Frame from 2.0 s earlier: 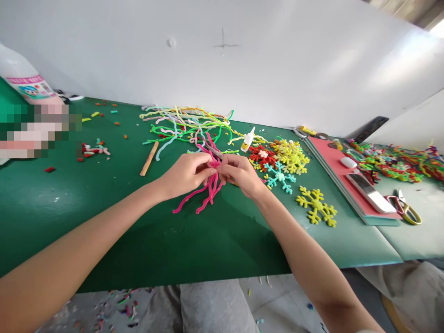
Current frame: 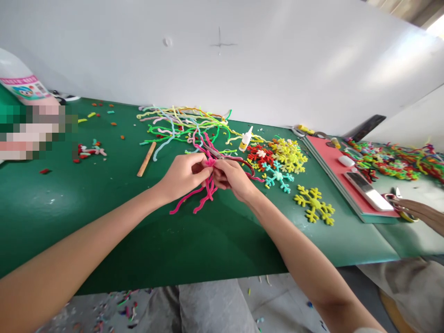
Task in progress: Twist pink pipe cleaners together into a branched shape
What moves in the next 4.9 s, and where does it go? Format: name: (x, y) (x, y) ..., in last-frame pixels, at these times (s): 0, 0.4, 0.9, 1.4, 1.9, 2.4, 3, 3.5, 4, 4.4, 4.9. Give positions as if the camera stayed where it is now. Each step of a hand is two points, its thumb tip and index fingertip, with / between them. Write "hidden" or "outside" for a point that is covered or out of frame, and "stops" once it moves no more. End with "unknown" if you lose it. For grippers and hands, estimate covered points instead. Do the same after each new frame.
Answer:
left hand: (213, 170)/(208, 176) (214, 169)/(207, 174) (208, 154)/(208, 159) (210, 158)/(203, 162) (211, 161)/(204, 166) (210, 159)/(208, 164) (211, 165)/(207, 170) (210, 160)/(203, 167) (214, 165)/(205, 171) (215, 165)/(210, 171) (216, 169)/(210, 174)
right hand: (213, 164)/(223, 175) (216, 160)/(224, 174) (208, 169)/(213, 175) (218, 156)/(211, 170) (208, 172)/(206, 189) (212, 161)/(211, 173) (212, 163)/(211, 173) (209, 165)/(209, 175) (212, 169)/(216, 178) (218, 163)/(216, 169) (217, 165)/(216, 169)

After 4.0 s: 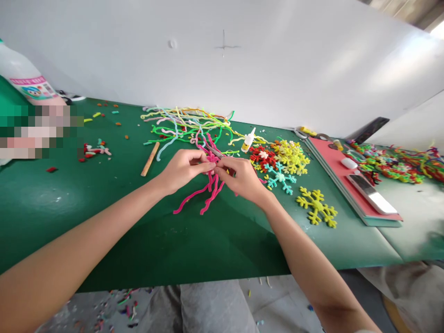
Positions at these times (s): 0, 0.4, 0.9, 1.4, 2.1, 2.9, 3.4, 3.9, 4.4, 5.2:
left hand: (218, 165)/(209, 171) (219, 165)/(213, 171) (220, 169)/(213, 174) (219, 170)/(214, 173) (218, 166)/(218, 165) (216, 166)/(213, 168) (216, 173)/(211, 177) (219, 177)/(214, 180) (216, 169)/(213, 172) (218, 174)/(212, 178)
right hand: (216, 169)/(219, 178) (222, 163)/(220, 169) (221, 165)/(220, 169) (217, 164)/(222, 174) (219, 161)/(222, 165) (218, 160)/(220, 163) (217, 172)/(213, 176) (218, 176)/(225, 180) (216, 166)/(217, 170) (218, 171)/(227, 176)

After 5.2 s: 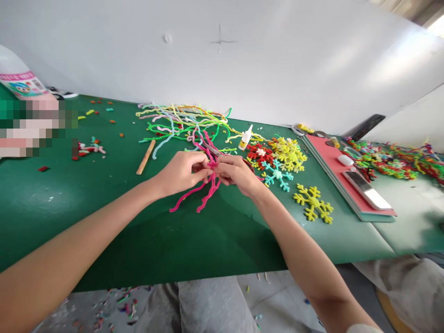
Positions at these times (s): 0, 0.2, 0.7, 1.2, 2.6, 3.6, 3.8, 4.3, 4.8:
left hand: (213, 172)/(207, 176) (213, 167)/(206, 171) (210, 170)/(205, 173) (213, 168)/(205, 172) (217, 164)/(209, 171) (215, 171)/(209, 177) (213, 167)/(206, 170) (214, 166)/(208, 170) (213, 163)/(204, 167)
right hand: (214, 169)/(223, 174) (214, 160)/(220, 173) (212, 164)/(224, 172) (218, 161)/(227, 170) (217, 157)/(221, 168) (214, 170)/(212, 178) (213, 168)/(212, 175) (212, 164)/(212, 171) (210, 164)/(213, 170)

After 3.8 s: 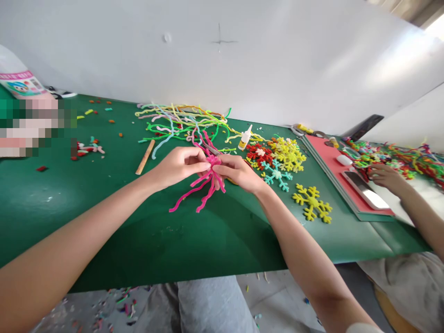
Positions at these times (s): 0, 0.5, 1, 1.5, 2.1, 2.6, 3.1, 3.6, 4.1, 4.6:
right hand: (213, 167)/(213, 174) (212, 164)/(212, 171) (210, 163)/(213, 169) (213, 163)/(221, 171) (215, 162)/(227, 172) (217, 159)/(224, 172) (215, 159)/(222, 172) (216, 159)/(221, 171) (216, 160)/(219, 175) (212, 168)/(217, 174)

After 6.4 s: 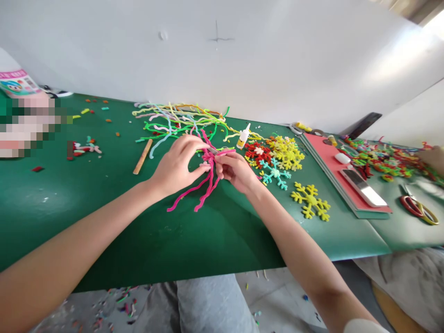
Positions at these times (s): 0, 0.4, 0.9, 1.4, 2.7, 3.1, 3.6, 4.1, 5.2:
left hand: (208, 165)/(210, 152) (206, 166)/(205, 169) (207, 169)/(205, 174) (205, 166)/(207, 168) (205, 167)/(208, 167) (208, 164)/(201, 170) (208, 164)/(205, 168) stops
right hand: (213, 158)/(219, 164) (208, 167)/(210, 169) (206, 171)/(212, 172) (209, 165)/(213, 167) (211, 164)/(217, 167) (212, 165)/(220, 169) (212, 164)/(220, 169) (212, 163)/(217, 167) (213, 164)/(214, 167)

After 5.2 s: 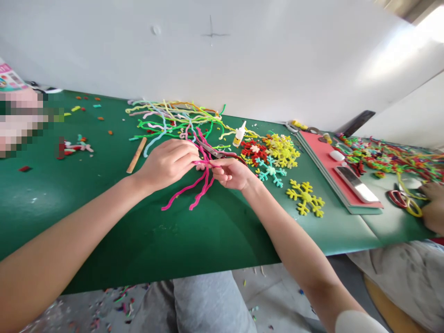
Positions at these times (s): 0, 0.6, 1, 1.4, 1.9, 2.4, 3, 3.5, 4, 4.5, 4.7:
left hand: (196, 162)/(199, 165) (198, 162)/(197, 168) (196, 161)/(198, 163) (199, 160)/(194, 165) (198, 161)/(197, 162) (195, 160)/(194, 162) (196, 159)/(193, 166) (192, 161)/(195, 162) (195, 157)/(188, 165) (192, 162)/(199, 160) (192, 161)/(199, 159)
right hand: (208, 162)/(209, 165) (209, 163)/(214, 168) (209, 161)/(211, 165) (210, 160)/(211, 167) (210, 159)/(216, 166) (211, 159)/(215, 165) (210, 161)/(217, 167) (212, 159)/(216, 163) (211, 160)/(216, 166) (212, 160)/(219, 163) (212, 159)/(220, 163)

